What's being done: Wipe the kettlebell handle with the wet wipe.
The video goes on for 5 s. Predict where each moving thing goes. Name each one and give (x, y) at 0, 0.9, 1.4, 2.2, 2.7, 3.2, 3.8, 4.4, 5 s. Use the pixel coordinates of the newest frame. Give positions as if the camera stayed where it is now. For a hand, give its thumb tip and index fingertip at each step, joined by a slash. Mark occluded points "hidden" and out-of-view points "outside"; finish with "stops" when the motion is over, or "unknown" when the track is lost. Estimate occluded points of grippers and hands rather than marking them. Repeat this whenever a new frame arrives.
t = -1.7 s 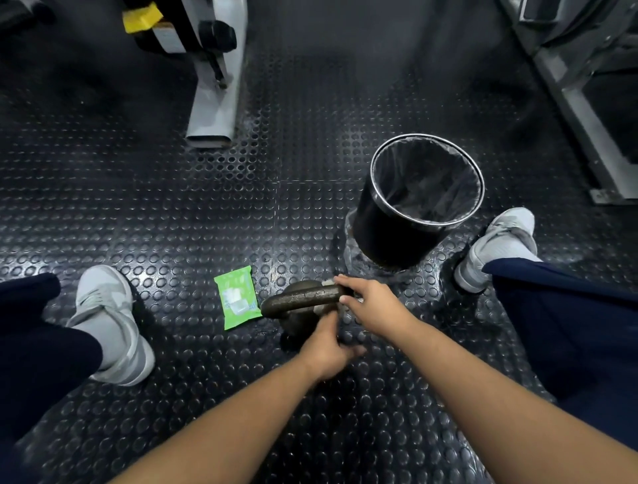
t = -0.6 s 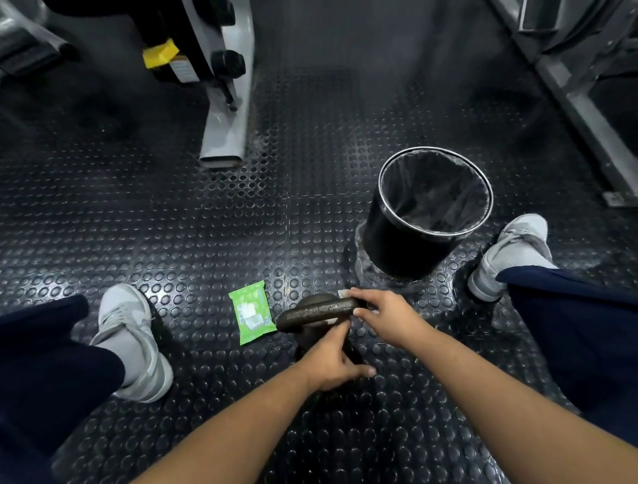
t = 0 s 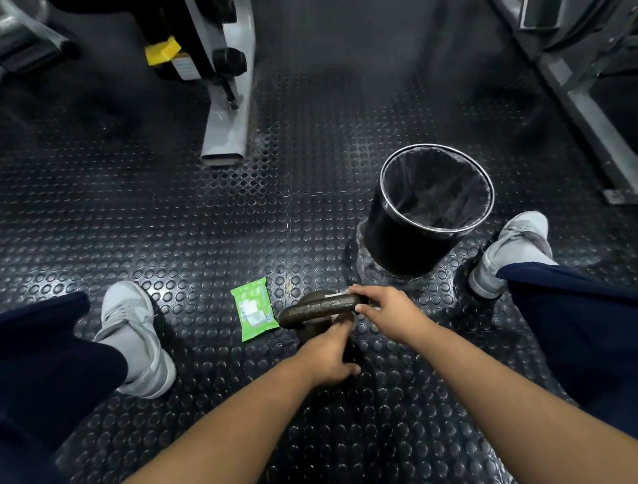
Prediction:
white wet wipe: (335, 296) (333, 292) (344, 290) (353, 356) (317, 262) (311, 282) (314, 275) (355, 301) (358, 309)
left hand: (358, 368)/(351, 316) (371, 349)/(357, 311) (373, 337)/(364, 321) (338, 353)/(345, 352) (322, 283)/(313, 276) (283, 245)/(289, 251) (309, 256)/(307, 245) (362, 355)/(350, 313) (345, 309)/(351, 284)
right hand: (357, 308)/(348, 287) (357, 308)/(350, 288) (358, 308)/(350, 286) (359, 310)/(350, 288) (333, 261)/(321, 277) (333, 285)/(328, 264) (347, 257)/(335, 273) (385, 296)/(384, 291) (378, 318)/(364, 286)

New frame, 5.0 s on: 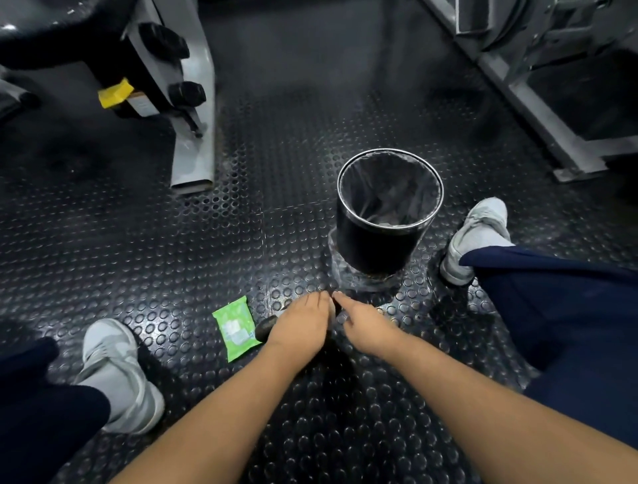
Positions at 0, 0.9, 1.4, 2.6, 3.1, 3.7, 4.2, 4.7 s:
white wet wipe: (331, 312) (286, 315) (261, 325) (307, 325) (328, 315) (327, 319) (291, 324) (331, 311)
left hand: (318, 314)/(323, 289) (335, 320)/(326, 289) (327, 330)/(302, 293) (298, 318)/(305, 288) (316, 309)/(327, 279) (323, 309)/(327, 284) (291, 325)/(292, 296) (322, 307)/(326, 286)
right hand: (349, 318)/(334, 290) (337, 327)/(333, 289) (345, 332)/(337, 288) (334, 310)/(325, 287) (337, 309)/(325, 291) (338, 309)/(326, 291) (332, 307)/(324, 290) (337, 309)/(326, 293)

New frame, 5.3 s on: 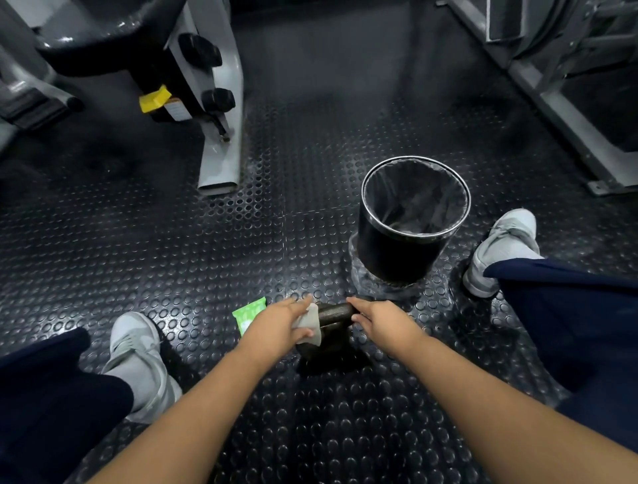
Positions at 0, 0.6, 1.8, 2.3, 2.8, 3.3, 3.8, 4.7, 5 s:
white wet wipe: (310, 324) (352, 314) (300, 323) (323, 301) (305, 310) (316, 304) (304, 315) (324, 307) (296, 315)
left hand: (312, 330)/(311, 295) (347, 310)/(347, 297) (266, 343)/(304, 304) (347, 342)/(354, 296) (325, 363)/(321, 310) (336, 359)/(339, 302) (352, 363)/(334, 303) (368, 358)/(355, 299) (339, 366)/(323, 304)

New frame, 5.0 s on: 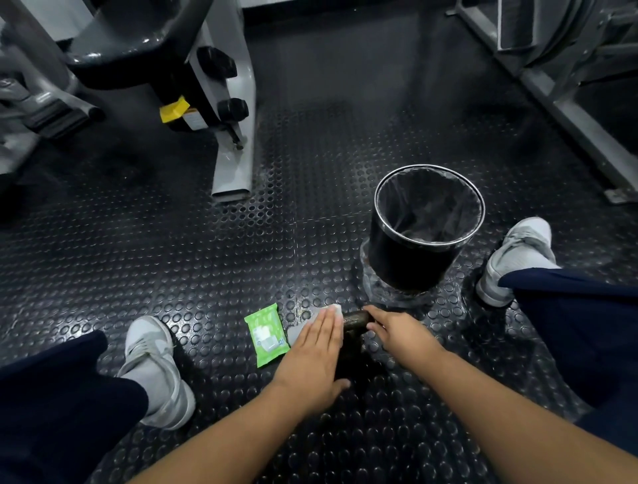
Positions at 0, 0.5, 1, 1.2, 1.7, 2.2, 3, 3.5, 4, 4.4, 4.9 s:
white wet wipe: (309, 322) (323, 321) (310, 339) (303, 321) (310, 319) (307, 327) (338, 313) (337, 314) (318, 323) (312, 347) (322, 320)
left hand: (352, 375)/(337, 311) (374, 371)/(363, 305) (327, 386)/(306, 317) (356, 385)/(333, 312) (360, 379)/(346, 310) (372, 379)/(354, 305) (349, 372)/(342, 311) (343, 377)/(342, 312) (372, 375)/(362, 308) (319, 377)/(314, 316) (369, 369)/(363, 309)

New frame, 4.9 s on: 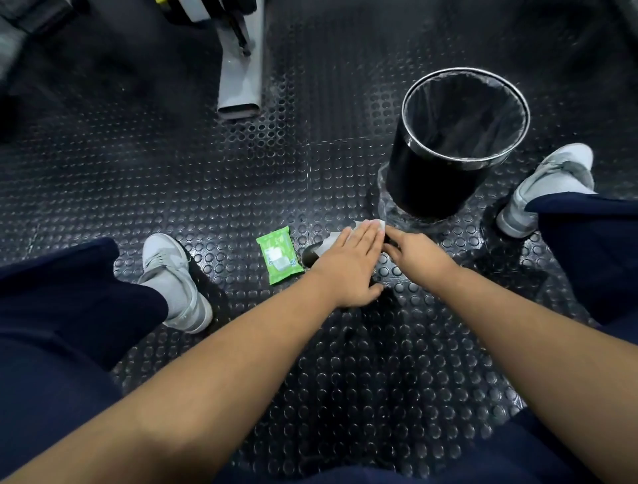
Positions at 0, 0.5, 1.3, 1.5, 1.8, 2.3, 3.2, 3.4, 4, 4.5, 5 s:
white wet wipe: (337, 237) (327, 243) (342, 235) (329, 235) (337, 257) (310, 243) (328, 257) (310, 240) (339, 248) (360, 256) (334, 256)
left hand: (382, 285)/(379, 228) (399, 283)/(360, 228) (409, 283)/(382, 226) (378, 283)/(362, 226) (368, 281)/(335, 228) (375, 278)/(352, 225) (321, 249)/(330, 225) (342, 263)/(343, 224) (348, 251)/(340, 230) (387, 223)/(373, 243) (377, 223)/(355, 233)

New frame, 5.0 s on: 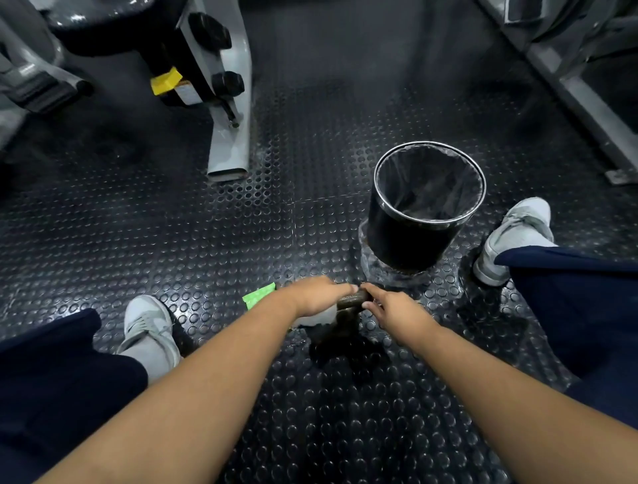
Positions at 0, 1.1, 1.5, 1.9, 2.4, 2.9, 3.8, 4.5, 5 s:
white wet wipe: (318, 317) (319, 317) (340, 316) (304, 322) (339, 312) (333, 314) hidden (354, 314) (323, 303)
left hand: (357, 285)/(339, 292) (348, 288)/(335, 289) (373, 289)/(371, 293) (321, 301)/(317, 313) (360, 289)/(351, 298) (370, 284)/(362, 292) (378, 292)/(370, 290) (374, 293)/(359, 311) (345, 303)/(323, 303)

